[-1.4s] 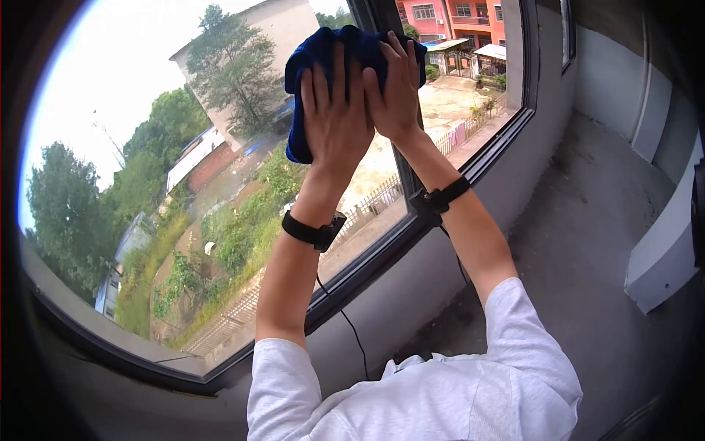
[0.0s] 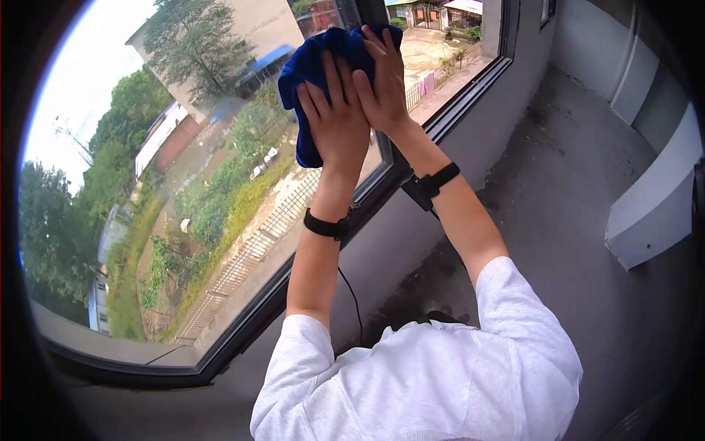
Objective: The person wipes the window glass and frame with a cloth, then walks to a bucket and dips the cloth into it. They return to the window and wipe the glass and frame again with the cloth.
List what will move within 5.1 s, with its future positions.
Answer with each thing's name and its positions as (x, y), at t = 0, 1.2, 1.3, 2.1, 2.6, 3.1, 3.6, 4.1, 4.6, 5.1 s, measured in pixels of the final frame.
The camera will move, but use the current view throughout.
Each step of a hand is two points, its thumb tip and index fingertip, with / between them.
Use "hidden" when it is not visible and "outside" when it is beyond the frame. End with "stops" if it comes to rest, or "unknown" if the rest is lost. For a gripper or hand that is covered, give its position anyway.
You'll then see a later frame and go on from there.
blue cloth: (331, 75) (142, 337) (155, 297) (221, 240) (189, 365) (327, 204) (342, 175) (225, 286) (243, 304) (335, 215)
black-framed sliding window pane: (204, 149) (204, 149) (204, 149) (204, 149) (204, 149) (204, 149) (274, 107) (271, 142) (289, 116) (366, 49)
left hand: (354, 96)/(337, 62) (175, 337)/(144, 344) (192, 299)/(155, 305) (244, 275)/(218, 269) (207, 364)/(186, 368) (325, 222)/(309, 210) (332, 196)/(342, 182) (215, 278)/(169, 315) (212, 289)/(221, 275) (333, 227)/(326, 198)
right hand: (351, 75)/(362, 41) (153, 364)/(134, 349) (158, 322)/(139, 300) (204, 269)/(192, 238) (201, 390)/(181, 379) (382, 156)/(405, 115) (367, 108)/(385, 96) (430, 65)/(436, 63) (488, 55)/(500, 63) (443, 178)/(444, 179)

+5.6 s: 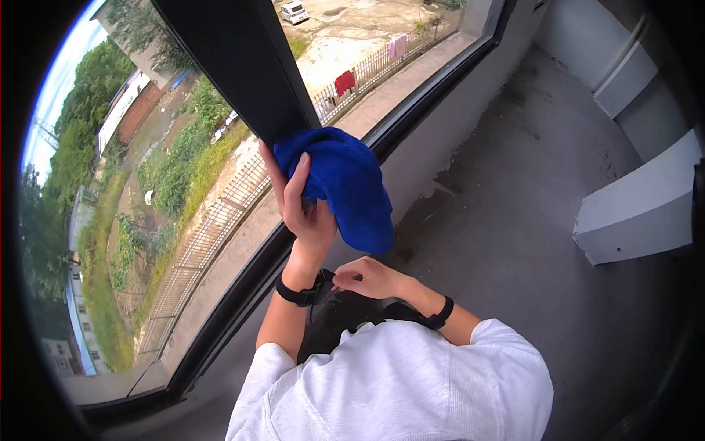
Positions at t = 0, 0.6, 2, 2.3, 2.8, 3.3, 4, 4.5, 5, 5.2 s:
blue cloth: (344, 182) (272, 284) (192, 198) (164, 249) (116, 395) (91, 336) (167, 169) (103, 371) (142, 389) (131, 352)
black-framed sliding window pane: (369, 39) outside stops
left hand: (319, 177)/(305, 153) (261, 301)/(251, 301) (220, 202)/(199, 172) (184, 255)/(162, 239) (123, 402)/(112, 401) (100, 340)/(72, 336) (195, 172)/(152, 147) (112, 365)/(94, 366) (147, 382)/(132, 390) (144, 353)/(125, 349)
right hand: (336, 285)/(340, 287) (325, 271)/(325, 247) (239, 209)/(245, 193) (179, 248)/(185, 229) (131, 419)/(117, 404) (107, 347)/(87, 319) (197, 169)/(175, 135) (110, 384)/(88, 368) (154, 405)/(136, 396) (144, 371)/(121, 354)

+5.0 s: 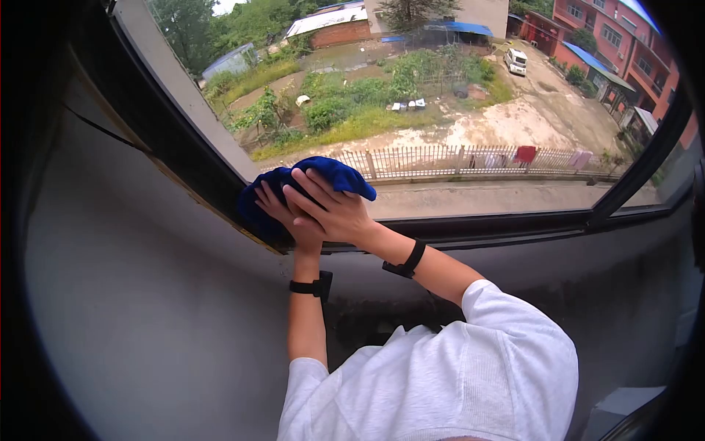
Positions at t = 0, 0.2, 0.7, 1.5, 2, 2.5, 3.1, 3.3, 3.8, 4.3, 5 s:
blue cloth: (303, 193) (450, 150) (579, 197) (295, 216) (563, 192) (529, 161) (263, 151) (429, 83) (619, 143) (266, 82) (620, 58)
left hand: (313, 196)/(280, 180) (453, 169)/(431, 139) (581, 211)/(596, 196) (301, 229)/(285, 215) (555, 209)/(577, 197) (500, 182)/(514, 167) (287, 159)/(252, 142) (431, 107)/(402, 65) (615, 164)/(628, 142) (274, 111)/(232, 89) (617, 77)/(620, 40)
right hand: (295, 221)/(288, 188) (447, 179)/(448, 136) (590, 194)/(602, 178) (306, 235)/(285, 220) (585, 196)/(600, 180) (546, 155)/(573, 136) (245, 197)/(222, 159) (415, 124)/(429, 61) (640, 154)/(651, 137) (220, 145)/(219, 74) unknown

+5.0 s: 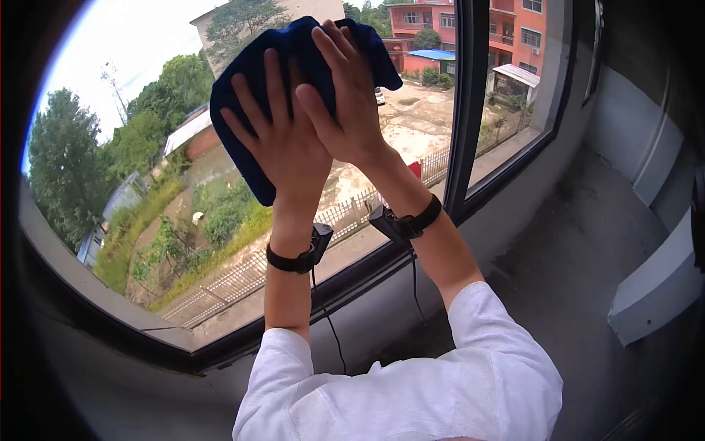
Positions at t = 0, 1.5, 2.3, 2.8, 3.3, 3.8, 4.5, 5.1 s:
blue cloth: (295, 86) (389, 97) (91, 306) (300, 93) (302, 119) (107, 308) (410, 107) (124, 298)
left hand: (319, 99)/(297, 62) (404, 119)/(401, 81) (106, 283)/(78, 269) (322, 106)/(301, 67) (313, 138)/(310, 106) (120, 318)/(96, 305) (421, 122)/(433, 91) (130, 324)/(111, 307)
right hand: (299, 93)/(320, 32) (410, 84)/(424, 58) (98, 337)/(77, 314) (304, 94)/(343, 39) (300, 115)/(337, 67) (106, 342)/(88, 313) (433, 96)/(451, 72) (116, 338)/(99, 305)

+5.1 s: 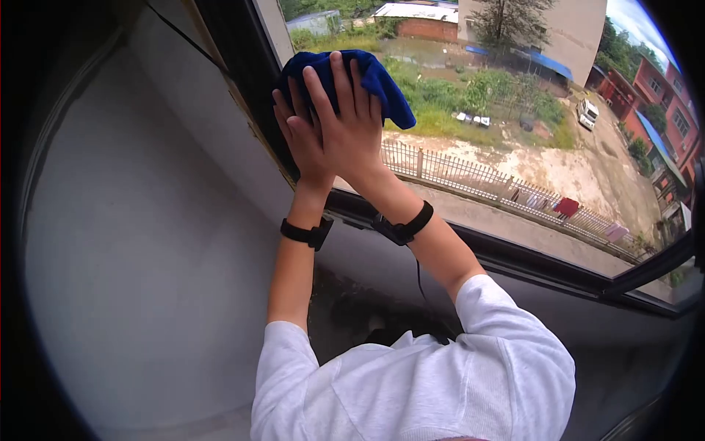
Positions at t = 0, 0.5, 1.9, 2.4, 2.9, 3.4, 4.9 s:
blue cloth: (342, 90) (588, 180) (579, 195) (605, 228) (339, 176) (601, 253) (599, 270)
left hand: (307, 118)/(303, 87) (574, 198)/(581, 168) (569, 215)/(566, 188) (586, 236)/(599, 225) (339, 185)/(318, 164) (590, 263)/(603, 249) (586, 284)/(604, 273)
right hand: (294, 120)/(310, 72) (586, 204)/(617, 178) (585, 227)/(600, 194) (607, 240)/(632, 232) (319, 195)/(322, 166) (607, 266)/(625, 254) (606, 279)/(621, 272)

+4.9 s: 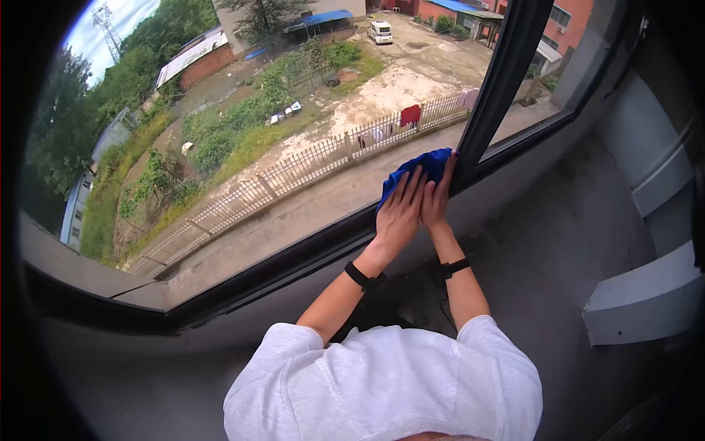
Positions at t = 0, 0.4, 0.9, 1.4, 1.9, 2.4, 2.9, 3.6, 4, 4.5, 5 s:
blue cloth: (416, 179) (237, 190) (210, 225) hidden (144, 278) (115, 287) (178, 295) (249, 269) (100, 139) (281, 235) (255, 19)
left hand: (415, 203)/(425, 177) (230, 210)/(198, 187) (216, 235)/(177, 219) unknown
right hand: (430, 181)/(448, 155) (260, 191)/(250, 155) (240, 235)/(230, 203) unknown

